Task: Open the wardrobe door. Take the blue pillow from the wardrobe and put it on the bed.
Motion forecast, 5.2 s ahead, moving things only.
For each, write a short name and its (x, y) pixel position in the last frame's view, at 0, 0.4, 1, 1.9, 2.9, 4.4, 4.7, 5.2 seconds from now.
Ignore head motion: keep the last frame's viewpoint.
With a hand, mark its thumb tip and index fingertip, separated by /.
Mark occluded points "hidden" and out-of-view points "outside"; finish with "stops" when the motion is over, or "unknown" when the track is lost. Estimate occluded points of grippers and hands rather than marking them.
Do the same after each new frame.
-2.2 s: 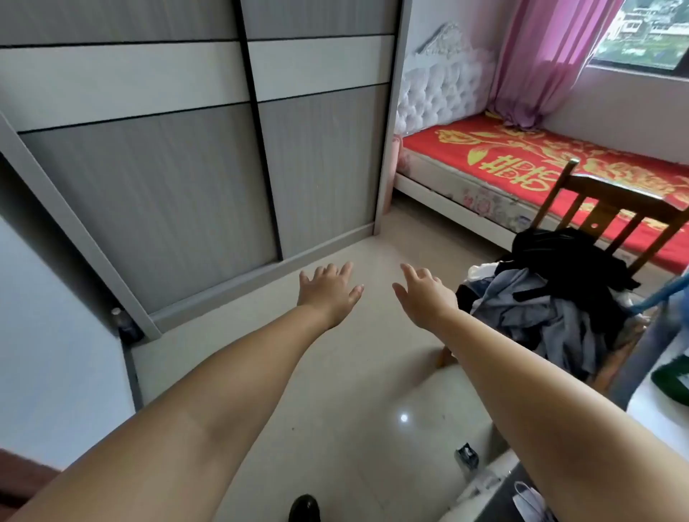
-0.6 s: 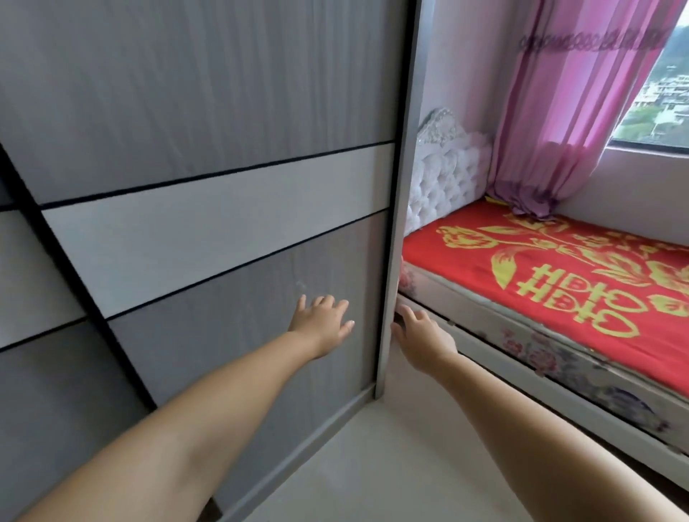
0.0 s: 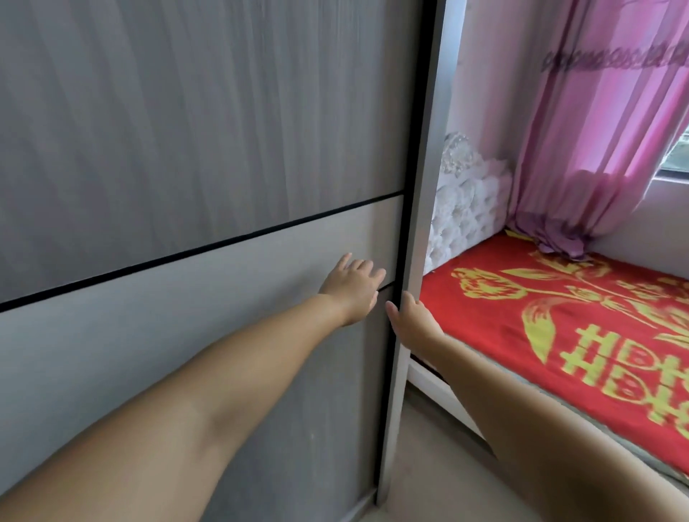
gray sliding wardrobe door with white band: (226, 285) (252, 268) (250, 282) (58, 347) outside outside hidden hidden
blue pillow: hidden hidden hidden hidden (241, 390) (241, 390) (241, 390) (229, 404)
left hand: (375, 290)/(378, 270) (400, 246)/(404, 243) (384, 253)/(399, 236) (265, 303)/(268, 297) outside (238, 427)/(229, 414) (239, 413)/(231, 402) (206, 423)/(194, 402)
right hand: (389, 302)/(403, 298) (380, 269)/(393, 274) (375, 274)/(397, 272) (268, 351)/(273, 346) outside (263, 406)/(267, 392) (260, 397)/(261, 380) (253, 393)/(248, 371)

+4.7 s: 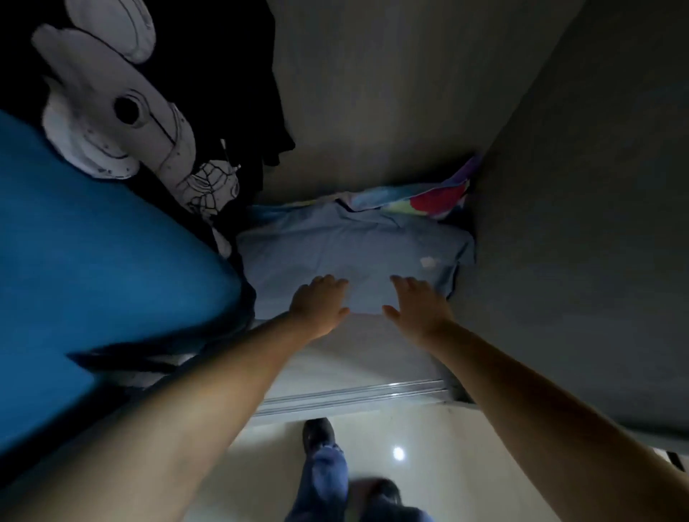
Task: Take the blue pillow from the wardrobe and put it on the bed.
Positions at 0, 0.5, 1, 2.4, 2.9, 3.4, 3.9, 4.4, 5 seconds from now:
blue pillow: (353, 258) (341, 254) (344, 273) outside hidden hidden outside outside outside
left hand: (348, 306)/(343, 280) (312, 261)/(306, 229) (297, 284)/(297, 279) outside outside outside outside outside outside
right hand: (383, 303)/(393, 273) (374, 254)/(378, 222) (370, 278)/(370, 248) outside unknown

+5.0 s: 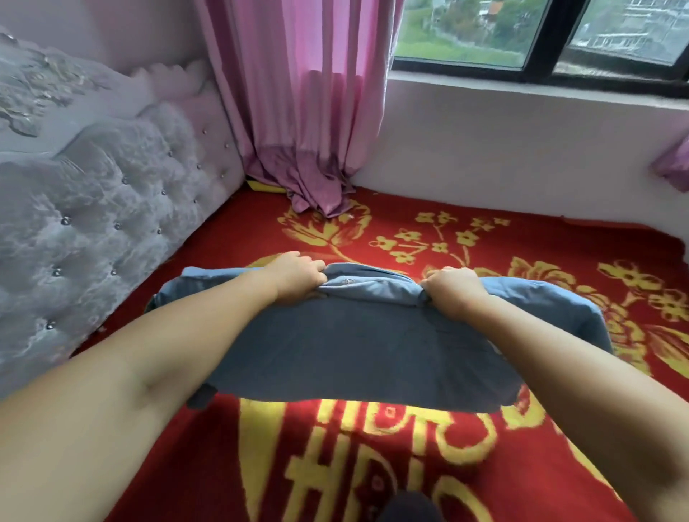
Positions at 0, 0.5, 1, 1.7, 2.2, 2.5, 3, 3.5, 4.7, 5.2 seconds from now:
blue pillow: (371, 342) (422, 273) (335, 249) (347, 219) (335, 198) (318, 203) (317, 184) (292, 188) (277, 217) (277, 216)
left hand: (320, 287)/(311, 282) (367, 231)/(364, 232) (289, 191)/(279, 191) (312, 163)/(303, 168) (298, 156)/(288, 160) (275, 151)/(266, 155) (285, 145)/(273, 149) (252, 146)/(242, 155) (254, 202)/(238, 204) (217, 225)/(206, 248)
right hand: (428, 291)/(423, 291) (467, 218)/(460, 223) (365, 188)/(365, 194) (372, 153)/(372, 151) (352, 138)/(356, 136) (329, 142)/(331, 144) (328, 133)/(326, 134) (290, 126)/(299, 120) (272, 172)/(262, 171) (274, 158)/(281, 142)

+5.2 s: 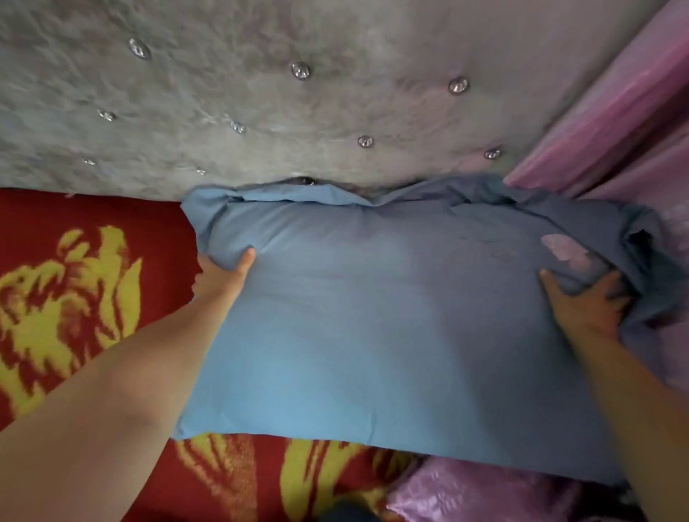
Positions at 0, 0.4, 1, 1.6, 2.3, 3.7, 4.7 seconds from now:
blue pillow: (409, 323) (377, 320) (369, 315) stops
left hand: (253, 251)/(206, 257) (235, 248)/(206, 249) (374, 221)/(367, 203) (192, 35)/(231, 10) (496, 337)/(526, 243) unknown
right hand: (539, 276)/(620, 270) (525, 269)/(565, 250) (471, 251)/(476, 224) (458, 213)/(472, 193) outside unknown

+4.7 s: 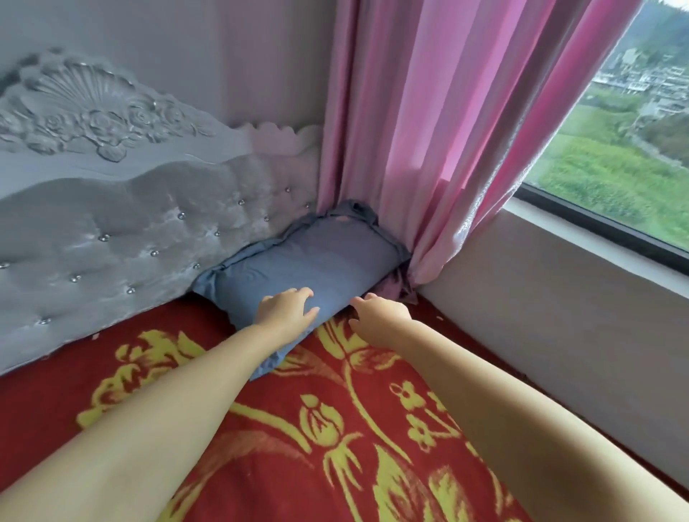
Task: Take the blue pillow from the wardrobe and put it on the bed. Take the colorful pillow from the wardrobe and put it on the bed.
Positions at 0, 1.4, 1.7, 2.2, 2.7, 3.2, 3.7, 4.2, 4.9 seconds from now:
left hand: (315, 301)/(310, 290) (141, 474)/(140, 453) outside outside unknown
right hand: (354, 314)/(355, 303) (219, 499)/(225, 454) outside/(84, 501) outside unknown

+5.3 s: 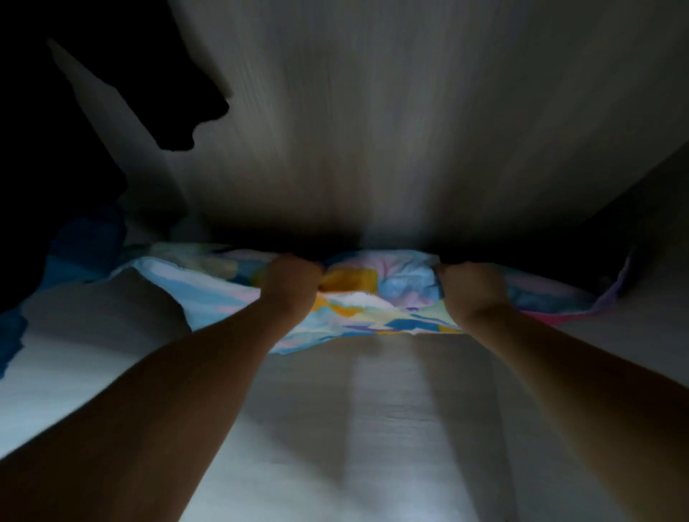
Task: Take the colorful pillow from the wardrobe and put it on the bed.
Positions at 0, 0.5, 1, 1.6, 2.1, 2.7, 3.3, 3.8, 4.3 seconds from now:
colorful patterned pillow: (366, 296) (372, 440) hidden hidden hidden hidden hidden outside outside
left hand: (313, 274)/(311, 272) (259, 370)/(261, 365) unknown
right hand: (444, 275)/(442, 274) (509, 410)/(493, 398) unknown

